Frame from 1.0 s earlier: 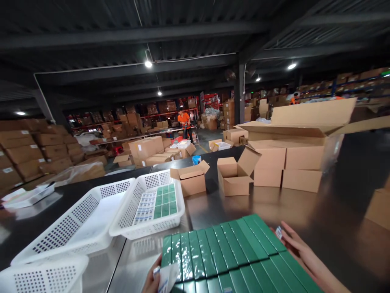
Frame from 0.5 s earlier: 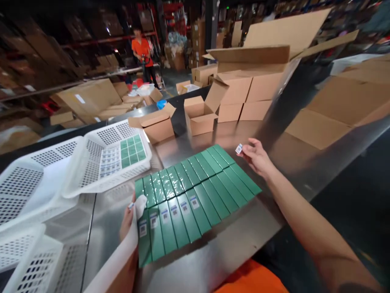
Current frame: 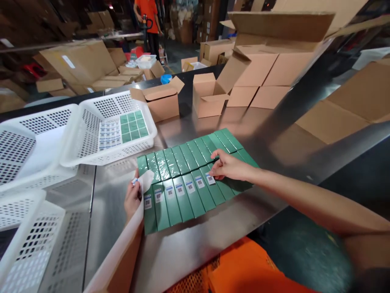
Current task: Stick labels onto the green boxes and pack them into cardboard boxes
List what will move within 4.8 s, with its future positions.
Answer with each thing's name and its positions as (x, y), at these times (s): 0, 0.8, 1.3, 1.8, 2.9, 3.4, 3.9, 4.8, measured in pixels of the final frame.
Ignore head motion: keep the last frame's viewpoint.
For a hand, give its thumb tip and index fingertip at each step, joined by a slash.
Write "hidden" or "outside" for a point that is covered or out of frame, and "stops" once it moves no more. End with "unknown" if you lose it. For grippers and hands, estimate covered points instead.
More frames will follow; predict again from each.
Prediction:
nearly empty white label backing sheet: (125, 240) (163, 225) (202, 208) (132, 240) (177, 196) (173, 191) (178, 201) (191, 222)
small QR sticker: (135, 181) (137, 182) (180, 169) (219, 158) (218, 175) stops
left hand: (140, 176)/(142, 175) (146, 179)/(145, 182) (182, 185)/(181, 184) (168, 183)/(165, 187) (155, 182)/(149, 173) unknown
right hand: (204, 176)/(212, 160) (200, 169)/(202, 156) (193, 192)/(185, 192) (217, 161)/(217, 153) (223, 85)/(227, 78) (179, 191)/(179, 168) (184, 187)/(177, 172) (192, 189)/(196, 185)

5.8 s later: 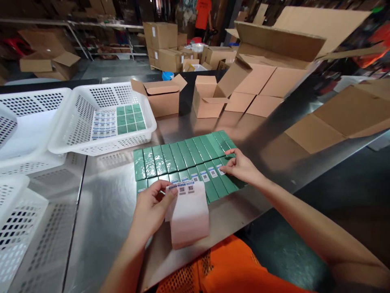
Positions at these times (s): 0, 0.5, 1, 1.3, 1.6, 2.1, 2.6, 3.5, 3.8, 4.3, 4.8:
nearly empty white label backing sheet: (189, 213) (198, 223) (197, 230) (198, 224) (198, 223) (206, 220) (199, 225) (200, 223) (201, 236) (201, 232) (194, 236)
small QR sticker: (190, 188) (195, 189) (234, 159) (228, 165) (227, 166) stops
small QR sticker: (182, 190) (187, 190) (186, 193) (186, 193) (186, 193) (190, 190) (225, 162) (232, 164) stops
small QR sticker: hidden hidden hidden hidden hidden (181, 190) (180, 189) (182, 191) (184, 190) (200, 208) (243, 159)
left hand: (178, 188)/(174, 192) (182, 188)/(179, 193) (184, 190)/(178, 193) (186, 191)/(178, 194) (186, 191)/(179, 194) (190, 190)/(183, 194) (189, 192)/(182, 193) (191, 193)/(184, 194) (192, 191)/(186, 192) (188, 186)/(185, 189) (186, 188)/(182, 191)
right hand: (220, 167)/(226, 156) (198, 192)/(198, 194) (235, 159)/(232, 143) (228, 165)/(231, 150) (230, 165)/(231, 151) (200, 192)/(195, 190) (236, 160)/(234, 163) (228, 161)/(233, 149) (189, 194)/(185, 186) (214, 206)/(209, 212) (241, 158)/(242, 145)

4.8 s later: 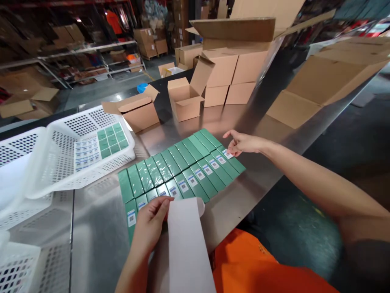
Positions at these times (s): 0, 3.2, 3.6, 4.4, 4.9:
green label sheet: (112, 139) (114, 135) (94, 144) outside outside
left hand: (171, 199)/(172, 201) (121, 127)/(116, 131) (92, 123)/(91, 128) unknown

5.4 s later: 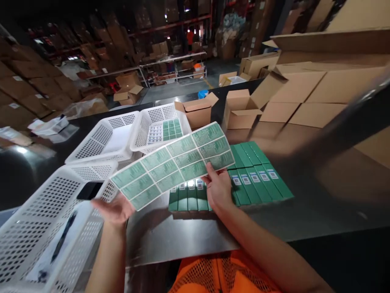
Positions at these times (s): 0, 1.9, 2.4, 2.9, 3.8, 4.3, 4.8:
green label sheet: (174, 165) (171, 130) stops
full QR label sheet: (155, 134) (157, 136) hidden hidden (176, 211) (172, 220) (173, 225)
left hand: (89, 197)/(126, 171) (162, 109)/(163, 112) unknown

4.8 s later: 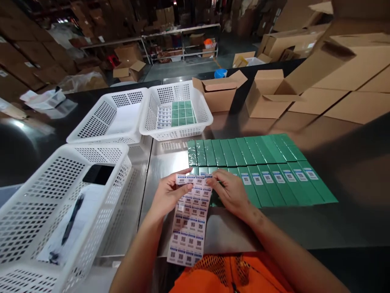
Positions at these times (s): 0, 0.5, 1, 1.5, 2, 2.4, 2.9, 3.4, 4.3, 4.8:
full QR label sheet: (190, 220) (183, 215) (176, 215) (176, 213) (182, 208) (179, 215) (179, 216) (182, 216) (182, 216) (189, 217)
small QR sticker: (209, 180) (207, 157) (192, 149) stops
small QR sticker: hidden hidden (192, 176) (186, 171) (202, 134) (201, 147) stops
small QR sticker: hidden hidden hidden hidden hidden hidden (176, 168) (203, 136) (206, 144) (207, 148)
left hand: (194, 184)/(192, 172) (186, 175)/(186, 176) (186, 174)/(187, 180) (182, 169)/(183, 173) (178, 168)/(179, 171) (176, 166)/(178, 169) (177, 166)/(180, 170) (177, 165)/(178, 170) (181, 167)/(185, 172) (181, 166)/(180, 177)
right hand: (207, 177)/(211, 188) (204, 158)/(207, 157) (189, 148)/(194, 136) (188, 152)/(192, 150) (198, 135)/(205, 134) (199, 146)/(202, 135) (194, 151)/(197, 143) (203, 138)/(205, 136) (187, 164)/(188, 157) (188, 179)/(181, 177)

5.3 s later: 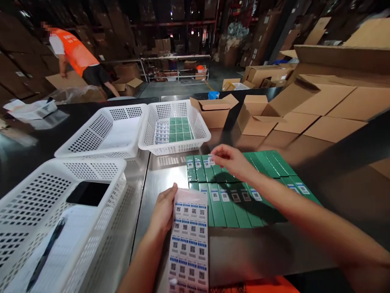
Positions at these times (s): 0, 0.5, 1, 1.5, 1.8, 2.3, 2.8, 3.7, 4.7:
full QR label sheet: (187, 242) (182, 244) (179, 240) (190, 232) (195, 236) (195, 235) (197, 240) (201, 244) (203, 234)
small QR sticker: hidden (192, 222) (190, 203) (201, 193) (205, 193) (227, 155) (223, 164) stops
small QR sticker: hidden (185, 219) (182, 204) (192, 194) (197, 194) (196, 192) (200, 195) (233, 153) (234, 160)
right hand: (209, 160)/(210, 157) (213, 161)/(217, 148) (199, 184)/(203, 167) (198, 192)/(195, 184) (203, 191)/(200, 186) (224, 156)/(227, 155) (219, 164)/(224, 150) (230, 153)/(231, 149) (200, 195)/(198, 191)

